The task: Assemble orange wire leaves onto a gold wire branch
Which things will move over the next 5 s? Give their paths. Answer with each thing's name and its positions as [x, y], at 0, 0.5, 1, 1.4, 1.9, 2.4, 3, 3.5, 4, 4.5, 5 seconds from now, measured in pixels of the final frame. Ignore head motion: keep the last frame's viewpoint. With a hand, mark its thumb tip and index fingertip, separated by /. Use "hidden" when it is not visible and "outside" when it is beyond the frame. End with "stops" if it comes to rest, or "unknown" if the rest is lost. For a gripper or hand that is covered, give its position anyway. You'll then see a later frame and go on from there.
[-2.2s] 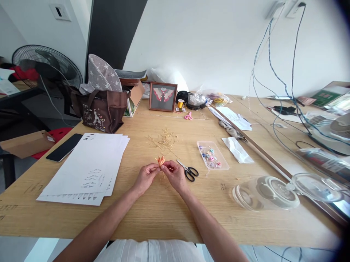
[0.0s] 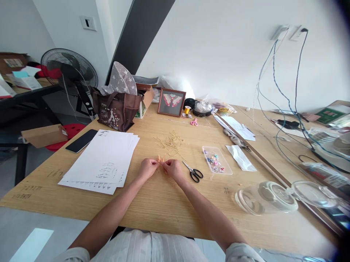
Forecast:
left hand: [160, 164]/[160, 168] [162, 159]/[162, 162] [168, 164]/[167, 165] [167, 165]/[167, 167] [169, 165]/[168, 167] [169, 166]/[168, 166] [171, 167]/[167, 168] [169, 169]/[168, 168] [167, 169]/[169, 167] [168, 166]/[169, 167] [170, 166]/[170, 168]
right hand: [162, 163]/[166, 170] [166, 162]/[165, 164] [168, 162]/[167, 164] [169, 160]/[169, 164] [168, 161]/[167, 164] [168, 162]/[167, 164] [167, 163]/[168, 167] [170, 161]/[170, 167] stops

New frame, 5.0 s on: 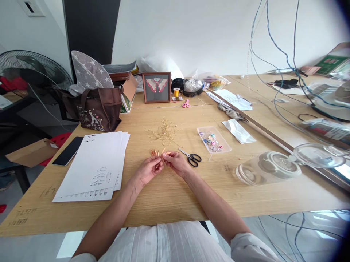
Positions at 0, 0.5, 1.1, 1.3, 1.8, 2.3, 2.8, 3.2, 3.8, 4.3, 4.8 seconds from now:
left hand: [163, 159]/[163, 160] [163, 158]/[163, 156] [164, 159]/[165, 158] [164, 159]/[163, 157] [158, 155]/[157, 154] [158, 155]/[157, 154] [158, 155]/[158, 155] [158, 154]/[156, 154] [158, 155]/[158, 156] [165, 159]/[163, 156] [162, 158]/[163, 158]

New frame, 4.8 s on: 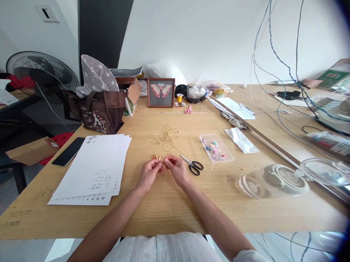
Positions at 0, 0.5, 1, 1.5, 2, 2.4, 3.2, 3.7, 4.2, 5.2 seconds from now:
left hand: [164, 164]/[164, 164] [164, 165]/[163, 164] [165, 166]/[164, 168] [166, 165]/[165, 170] [164, 165]/[164, 167] [151, 159]/[152, 159] [153, 160]/[154, 159] [152, 160]/[151, 159] [149, 161]/[149, 161] [152, 156]/[151, 156]

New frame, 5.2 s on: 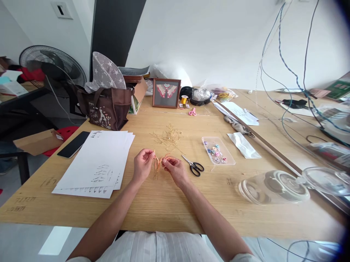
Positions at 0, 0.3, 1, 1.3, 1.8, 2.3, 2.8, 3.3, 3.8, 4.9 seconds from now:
left hand: [155, 153]/[154, 153] [160, 156]/[158, 157] [161, 158]/[159, 159] [162, 158]/[161, 158] [167, 163]/[166, 163] stops

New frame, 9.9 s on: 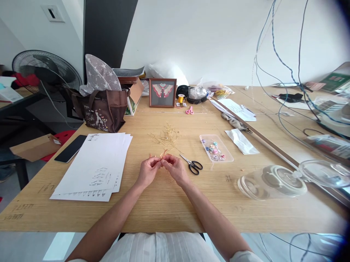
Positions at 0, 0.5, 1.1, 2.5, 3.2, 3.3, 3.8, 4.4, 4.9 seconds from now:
bunch of orange wire leaves: [156, 156] [156, 159] [155, 163] [163, 157] [161, 154] stops
left hand: [164, 162]/[164, 162] [162, 162]/[164, 165] [151, 155]/[152, 156] [162, 161]/[162, 161] [160, 161]/[161, 161] [162, 161]/[161, 161] [159, 159]/[156, 156] [162, 162]/[161, 162] [162, 162]/[162, 161]
right hand: [162, 160]/[162, 162] [165, 159]/[165, 162] [166, 156]/[167, 161] [166, 157]/[166, 161] [162, 160]/[161, 160] [163, 159]/[162, 161] [169, 155]/[167, 158] [164, 160]/[161, 161] [163, 160]/[161, 161]

